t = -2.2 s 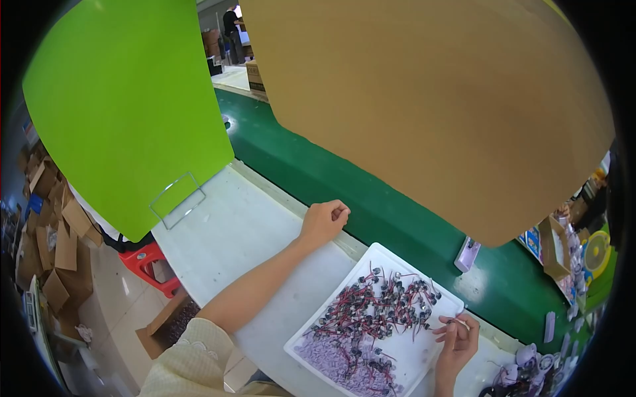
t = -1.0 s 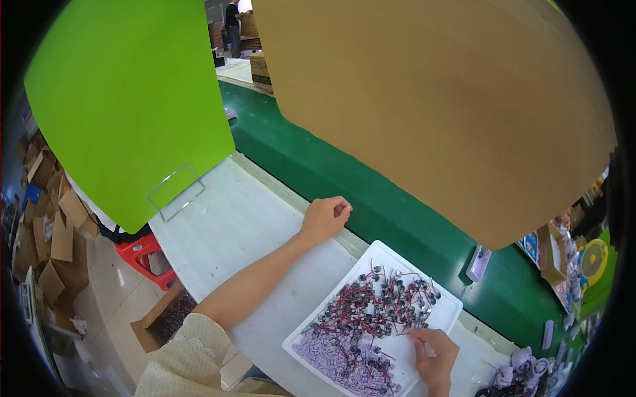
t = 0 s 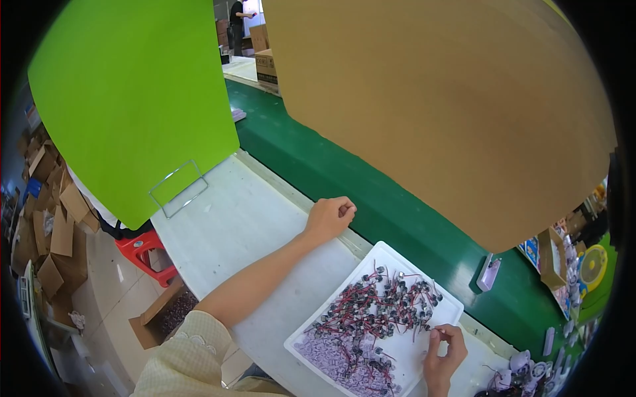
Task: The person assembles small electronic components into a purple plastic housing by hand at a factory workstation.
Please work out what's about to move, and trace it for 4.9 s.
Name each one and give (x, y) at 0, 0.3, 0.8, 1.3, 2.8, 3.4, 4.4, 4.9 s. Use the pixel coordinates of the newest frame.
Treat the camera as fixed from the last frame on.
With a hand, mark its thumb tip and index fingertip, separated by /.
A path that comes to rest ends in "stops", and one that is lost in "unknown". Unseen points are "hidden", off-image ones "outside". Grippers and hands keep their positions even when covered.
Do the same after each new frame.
purple plastic housing: (237, 116) (237, 116) (237, 116) (237, 116) (237, 116) (237, 116) (237, 116) (267, 136)
left hand: (353, 208)/(350, 211) (352, 211)/(350, 212) (350, 208)/(349, 210) (348, 206)/(347, 208) (348, 205)/(346, 208) (349, 206)/(347, 207) (344, 196)/(343, 194) (258, 146)/(258, 135)

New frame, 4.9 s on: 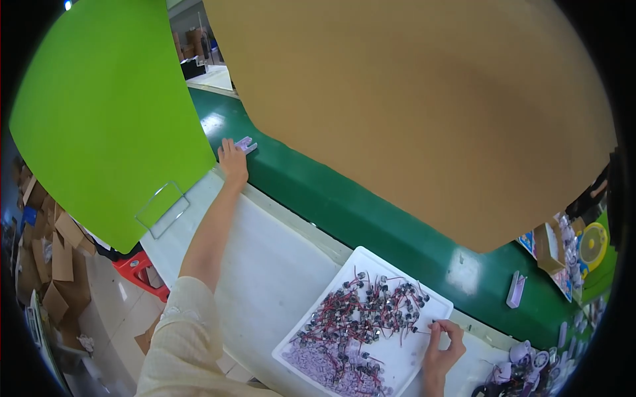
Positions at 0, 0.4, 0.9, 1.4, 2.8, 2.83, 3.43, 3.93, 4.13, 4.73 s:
purple plastic housing: (241, 148) (281, 260) (279, 267) (295, 261) (289, 264) (288, 264) (292, 268) (297, 270) (299, 271) (306, 269)
small black component with red wires: (434, 323) (436, 320) (316, 268) (313, 256) (320, 257) stops
left hand: (237, 157)/(236, 146) (286, 272)/(279, 243) (280, 308)/(302, 236) (282, 305)/(321, 234) (298, 303)/(324, 238) (298, 303)/(324, 238) (300, 303)/(324, 243) (299, 305)/(327, 243) (300, 305)/(327, 242) (297, 299)/(324, 242)
right hand: (436, 326)/(438, 324) (434, 324)/(437, 322) (323, 271)/(324, 265) (318, 258)/(318, 251) (326, 259)/(323, 254) (326, 260)/(323, 254) (330, 261)/(325, 256) (328, 262)/(325, 257) (330, 263)/(326, 258) (327, 268)/(328, 258)

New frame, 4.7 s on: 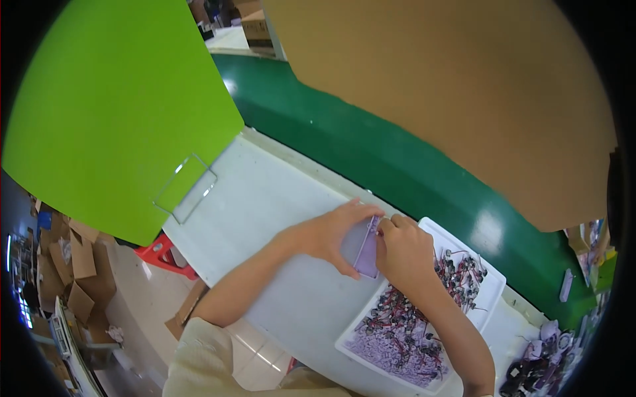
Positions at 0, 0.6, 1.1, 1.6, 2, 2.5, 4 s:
purple plastic housing: (371, 248) (403, 234) (489, 206) (502, 226) (517, 231) (553, 256) (553, 256)
left hand: (353, 279)/(380, 213) (356, 255)/(369, 187) (438, 205)/(436, 156) (449, 228)/(450, 175) (472, 231)/(476, 188) (493, 234)/(493, 193) (388, 189)/(384, 188)
right hand: (385, 242)/(386, 231) (424, 278)/(427, 260) (463, 314)/(465, 309) (475, 278)/(477, 269) (468, 280)/(471, 273) (464, 274)/(470, 267) (482, 317)/(488, 311)

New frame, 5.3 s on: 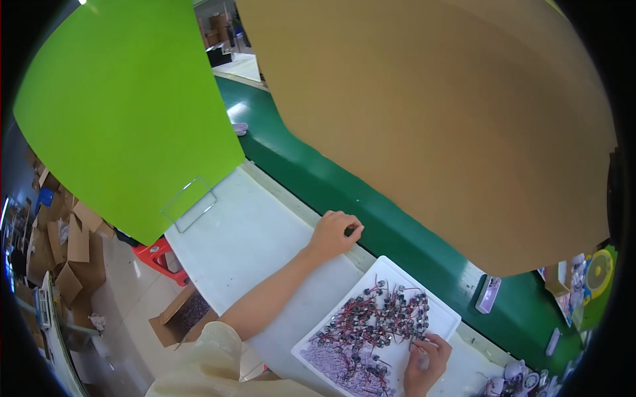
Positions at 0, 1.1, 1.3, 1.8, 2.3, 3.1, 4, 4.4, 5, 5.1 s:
purple plastic housing: (240, 129) (240, 129) (240, 129) (240, 129) (247, 136) (283, 253) (272, 283) (273, 275) (252, 266) (256, 265)
small black component with red wires: (413, 340) (410, 340) (410, 340) (414, 341) (413, 339) (415, 346) (342, 279) (328, 267) stops
left hand: (361, 229)/(356, 230) (365, 237)/(360, 237) (362, 234)/(359, 234) (312, 178)/(315, 171) (258, 142)/(259, 142) (308, 264)/(305, 251) (308, 311)/(329, 242) (310, 272)/(331, 248) (321, 260)/(330, 254) (321, 260)/(330, 254)
right hand: (417, 347)/(420, 339) (413, 346)/(415, 343) (413, 347)/(415, 344) (417, 345)/(418, 340) (418, 344)/(420, 339) (418, 353)/(420, 350) (350, 281)/(350, 277) (331, 269)/(332, 264) stops

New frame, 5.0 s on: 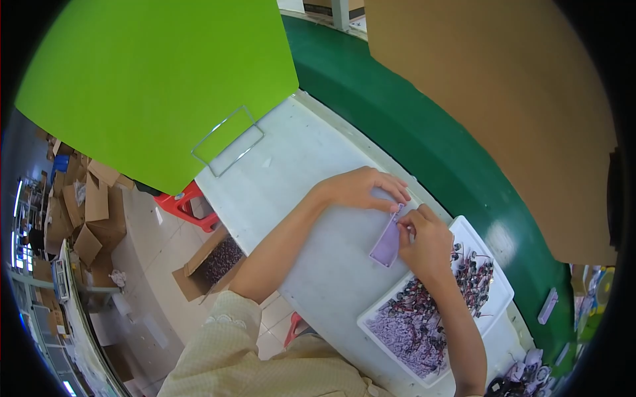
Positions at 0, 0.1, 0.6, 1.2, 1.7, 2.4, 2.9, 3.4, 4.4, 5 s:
purple plastic housing: (390, 238) (392, 237) (390, 238) (388, 239) (386, 240) (389, 243) (386, 245) (388, 246) (394, 244) (413, 252)
right hand: (404, 230)/(405, 225) (403, 229)/(404, 225) (405, 226)/(408, 222) (409, 227)/(410, 223) (408, 230)/(410, 227) (410, 231)/(412, 228) (410, 234)/(409, 231) (410, 236)/(408, 230) (402, 237)/(405, 228) (470, 298)/(480, 287)

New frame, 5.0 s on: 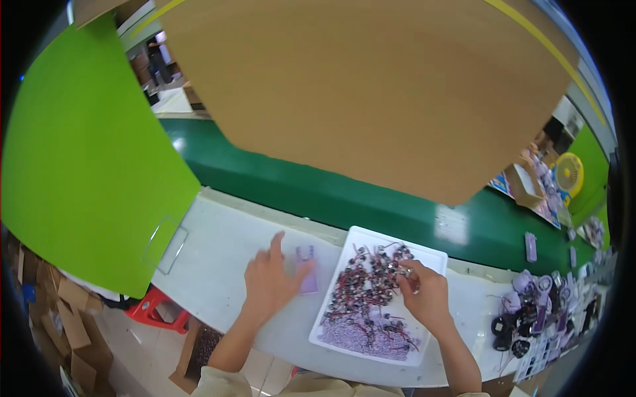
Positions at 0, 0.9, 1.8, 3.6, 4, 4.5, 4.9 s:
purple plastic housing: (307, 270) (361, 202) (378, 197) (393, 201) stops
small black component with red wires: hidden (397, 288) (409, 294) (386, 285) (416, 292) (406, 289) (395, 302)
left hand: (304, 263)/(277, 235) (322, 222)/(305, 186) (361, 206)/(342, 186) (315, 220)/(314, 218) (314, 220)/(314, 218) (315, 220)/(314, 219) (319, 222)/(318, 220)
right hand: (398, 280)/(400, 267) (398, 293)/(402, 288) (428, 278)/(427, 281) (396, 297)/(389, 283) (423, 300)/(422, 290) (410, 295)/(409, 287) (401, 305)/(402, 299)

